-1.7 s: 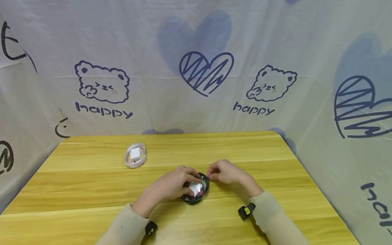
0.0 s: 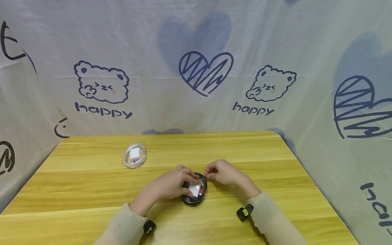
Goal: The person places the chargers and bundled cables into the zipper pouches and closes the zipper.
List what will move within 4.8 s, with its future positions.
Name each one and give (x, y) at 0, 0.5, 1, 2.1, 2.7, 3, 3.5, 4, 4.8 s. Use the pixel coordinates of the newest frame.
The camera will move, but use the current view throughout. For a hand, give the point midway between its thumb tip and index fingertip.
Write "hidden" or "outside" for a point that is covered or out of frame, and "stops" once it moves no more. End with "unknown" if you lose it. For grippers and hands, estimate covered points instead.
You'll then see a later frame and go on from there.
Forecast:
left hand: (195, 186) (195, 186) (195, 187) (195, 187) (195, 186) (195, 186) (197, 184) (192, 179) (191, 182)
right hand: (204, 174) (207, 177) (206, 176) (207, 176) (207, 179) (208, 179) (206, 176) (204, 175) (200, 185)

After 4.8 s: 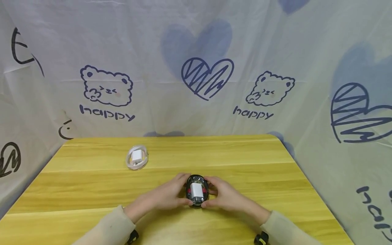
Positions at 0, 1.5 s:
black round zipper pouch with clear lid: (197, 191) (174, 157)
left hand: (192, 184) (170, 155)
right hand: (200, 187) (179, 155)

